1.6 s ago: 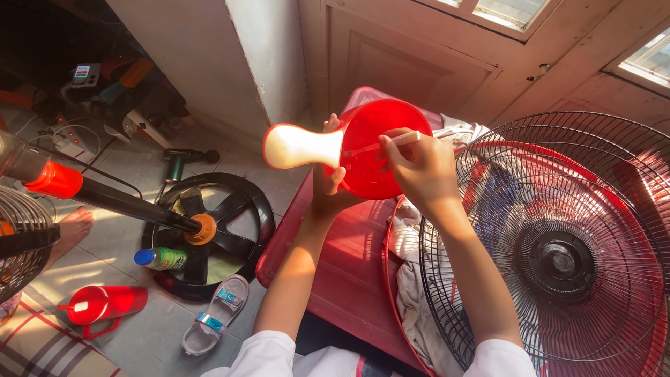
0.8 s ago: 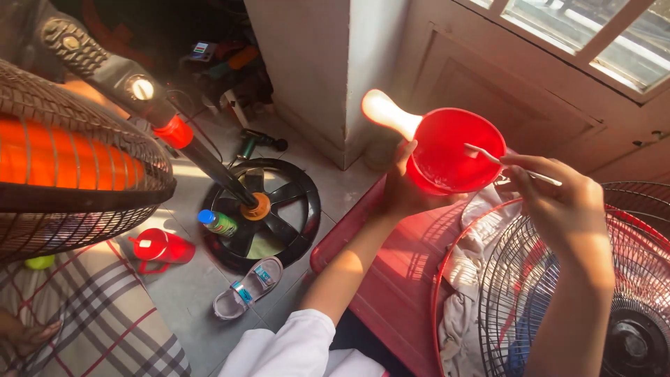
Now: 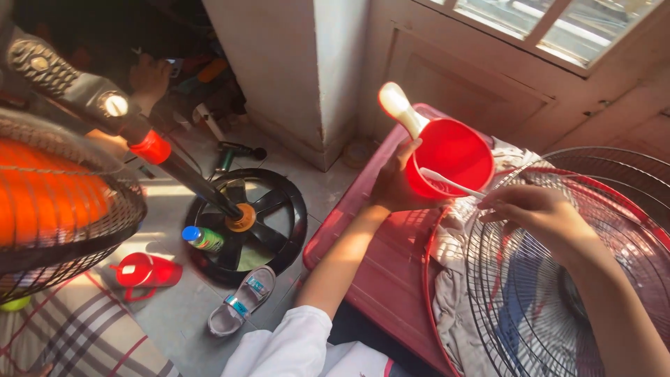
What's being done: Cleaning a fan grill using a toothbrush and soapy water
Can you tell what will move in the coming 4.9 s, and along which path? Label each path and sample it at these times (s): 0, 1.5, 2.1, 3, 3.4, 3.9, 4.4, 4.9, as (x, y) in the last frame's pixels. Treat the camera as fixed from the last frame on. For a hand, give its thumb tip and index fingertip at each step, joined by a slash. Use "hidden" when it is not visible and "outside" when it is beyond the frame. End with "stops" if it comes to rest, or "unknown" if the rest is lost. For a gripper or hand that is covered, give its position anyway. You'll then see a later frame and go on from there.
white toothbrush: (464, 188) (620, 272) (604, 278) (599, 292) (616, 282) (613, 287) (648, 291) (643, 281)
black wire fan grill: (591, 281) (657, 318) (648, 319) (648, 315) (647, 316) (648, 312) (647, 311) (652, 312)
left hand: (445, 200)/(421, 141) (503, 281)/(499, 272) (501, 276)/(497, 270) (499, 277)/(498, 270) (499, 278)/(499, 272) (494, 271)/(497, 271) (495, 271)/(498, 271) (503, 276)/(499, 270)
right hand: (496, 208)/(484, 206) (639, 298)/(623, 292) (616, 299)/(603, 296) (627, 315)/(621, 311) (636, 306)/(633, 300) (636, 315)/(627, 314) (667, 319)/(663, 316) (654, 301)/(654, 304)

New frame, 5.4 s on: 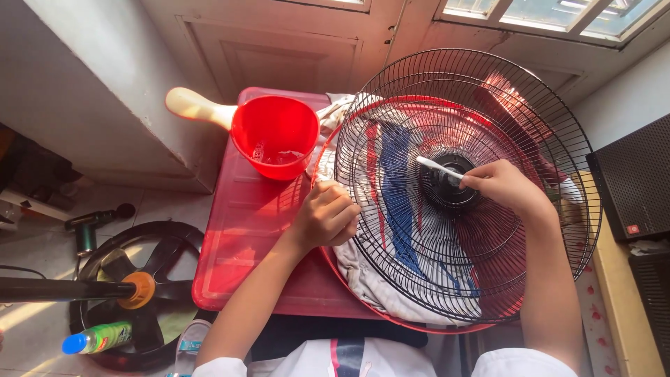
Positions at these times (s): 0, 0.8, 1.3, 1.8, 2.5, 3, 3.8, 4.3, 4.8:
white toothbrush: (447, 171) (483, 209) (448, 173) (455, 194) (489, 206) (510, 198) (512, 188) (518, 174) (478, 159)
right hand: (468, 184)/(464, 186) (514, 213)/(511, 217) (469, 181)/(465, 180) (482, 200)/(478, 206) (518, 212)/(517, 220) (535, 210)/(533, 221) (532, 203)/(528, 212) (537, 191)/(529, 193) (491, 173)/(486, 178)

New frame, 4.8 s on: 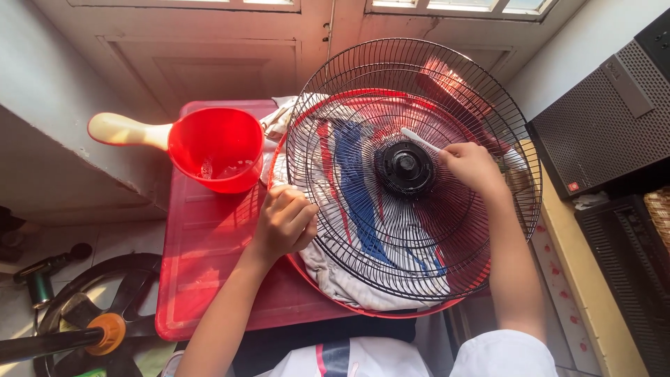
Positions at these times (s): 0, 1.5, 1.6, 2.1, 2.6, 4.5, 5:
white toothbrush: (427, 145) (428, 143) (416, 145) (439, 144) (405, 152) hidden hidden
black wire fan grill: (410, 169) (408, 166) (410, 167) (404, 166) (404, 169) (336, 200) (347, 202)
left hand: (317, 214)/(317, 209) (317, 213)/(316, 209) (318, 214)/(317, 209) (318, 213)/(318, 208) (315, 213)/(315, 209) (298, 214)/(301, 212) (300, 214)/(303, 213)
right hand: (441, 156)/(438, 161) (442, 159)/(441, 169) (429, 158)/(432, 170) (452, 157)/(452, 170) (425, 163)/(426, 176) unknown

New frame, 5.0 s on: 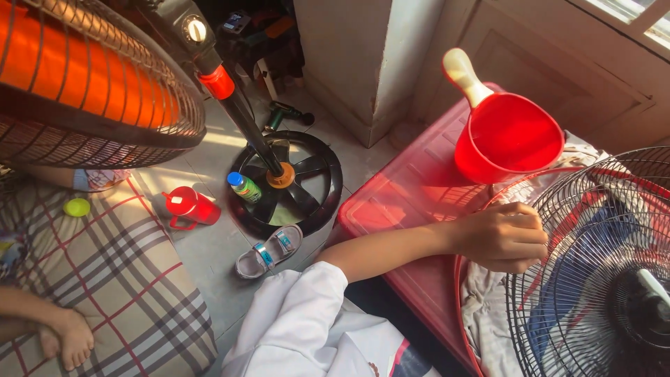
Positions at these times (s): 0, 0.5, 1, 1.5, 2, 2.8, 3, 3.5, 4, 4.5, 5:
white toothbrush: hidden hidden (640, 321) (652, 310) (653, 320) hidden hidden hidden (615, 200) outside outside
black wire fan grill: (628, 293) (641, 297) (665, 304) outside outside (619, 302) (619, 302) (619, 302) (619, 302) outside outside
left hand: (534, 252)/(539, 254) (541, 256)/(540, 253) (537, 256)/(539, 257) (546, 262)/(546, 262) (534, 288)/(544, 264) (464, 274)/(471, 270) (380, 260)/(379, 246) (444, 306)/(471, 307) (511, 328)/(533, 322) (514, 321)/(515, 306) (521, 333)/(512, 307)

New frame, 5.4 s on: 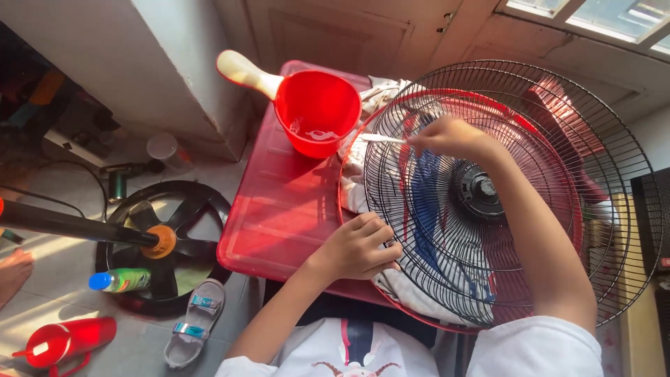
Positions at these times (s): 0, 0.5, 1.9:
white toothbrush: (389, 139) (397, 129) (341, 81)
left hand: (402, 267)/(390, 247) (406, 270)/(394, 249) (372, 230)/(369, 215)
right hand: (427, 121)/(426, 131) (430, 125)/(427, 136) (374, 98)/(365, 80)

